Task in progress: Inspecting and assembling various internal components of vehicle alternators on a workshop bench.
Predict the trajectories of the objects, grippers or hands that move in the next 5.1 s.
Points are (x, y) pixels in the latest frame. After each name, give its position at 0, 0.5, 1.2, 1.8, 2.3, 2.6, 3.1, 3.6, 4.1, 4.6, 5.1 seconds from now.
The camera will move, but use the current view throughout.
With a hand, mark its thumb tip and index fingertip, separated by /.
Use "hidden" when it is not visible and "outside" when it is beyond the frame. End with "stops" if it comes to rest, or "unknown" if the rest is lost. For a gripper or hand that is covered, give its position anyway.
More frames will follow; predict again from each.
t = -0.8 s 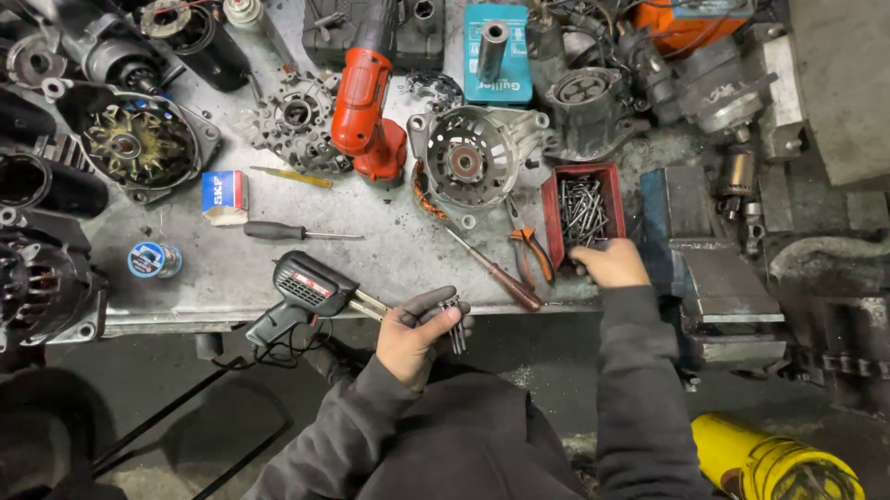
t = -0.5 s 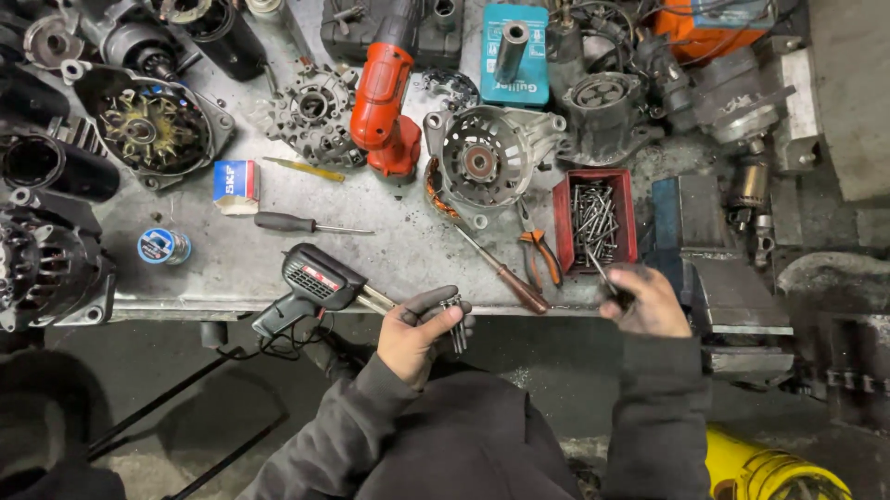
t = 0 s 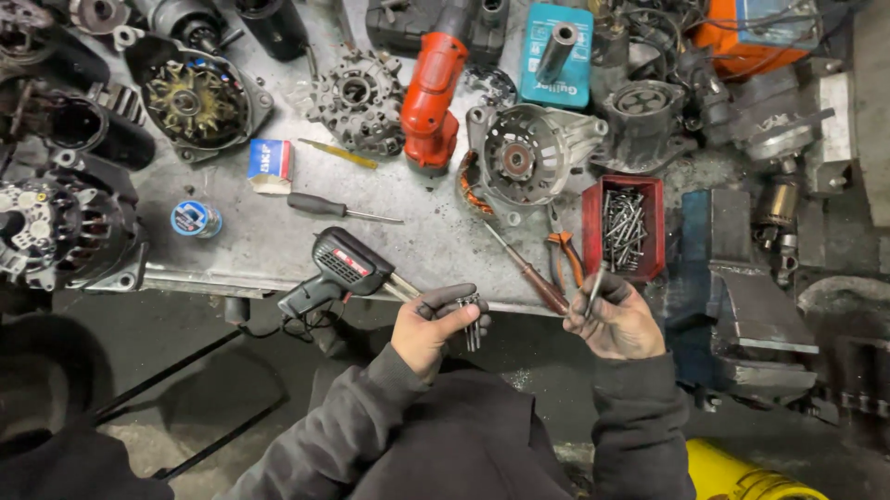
bunch of long steel bolts: (471, 321) (347, 323) hidden hidden hidden hidden (76, 349) (48, 322) hidden hidden hidden
single long steel bolt: (594, 292) (446, 273) hidden hidden hidden hidden hidden (112, 234) hidden hidden hidden
alternator with exposed rectifier plate: (64, 231) (64, 231) (66, 235) (59, 230) (48, 233) (41, 235) (41, 235) (41, 235) (41, 235) (38, 236) outside
left hand: (471, 311)/(472, 288) (339, 309)/(353, 284) (14, 290)/(16, 255) (44, 291)/(51, 265) (44, 303)/(47, 267) (58, 314)/(75, 297) (79, 334)/(95, 306) (48, 302)/(64, 294) (34, 291)/(44, 281) (6, 291)/(10, 262) outside
right hand: (605, 301)/(588, 282) (440, 291)/(449, 252) (31, 290)/(31, 276) (52, 308)/(24, 293) (70, 306)/(73, 276) (42, 334)/(50, 305) (136, 308)/(146, 297) (117, 232)/(130, 218) (65, 266)/(41, 238) (88, 281)/(73, 267) (46, 315)/(53, 295)

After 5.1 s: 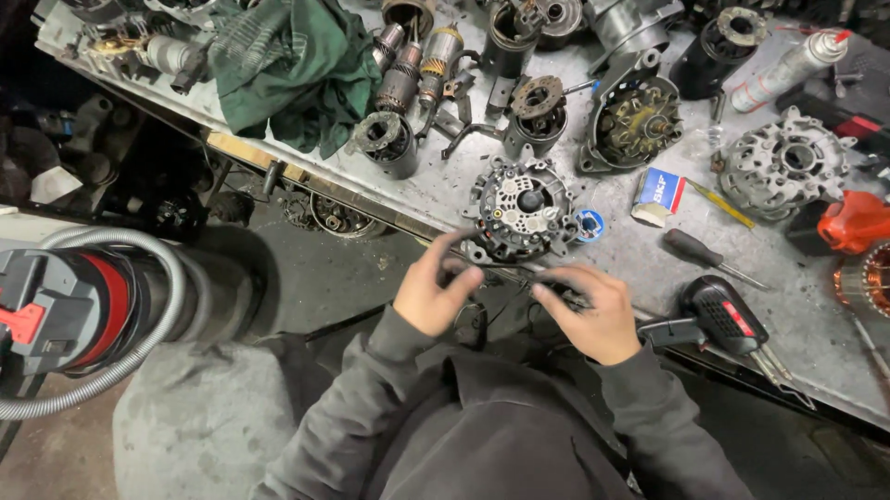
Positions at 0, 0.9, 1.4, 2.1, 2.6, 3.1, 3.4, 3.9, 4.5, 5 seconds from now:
left hand: (475, 272)/(470, 231) (461, 248)/(462, 239) (460, 241)/(455, 231) (474, 250)/(467, 239) (468, 245)/(461, 236) (475, 247)/(475, 233) (485, 258)/(498, 237) (481, 264)/(482, 244) (499, 266)/(487, 244) (501, 271)/(483, 248)
right hand: (542, 291)/(548, 274) (574, 260)/(581, 248) (567, 263)/(565, 240) (554, 277)/(546, 261) (550, 282)/(537, 262) (556, 281)/(568, 248) (555, 283)/(568, 245) (560, 283)/(581, 249) (574, 265)/(582, 229) (569, 273)/(579, 237)

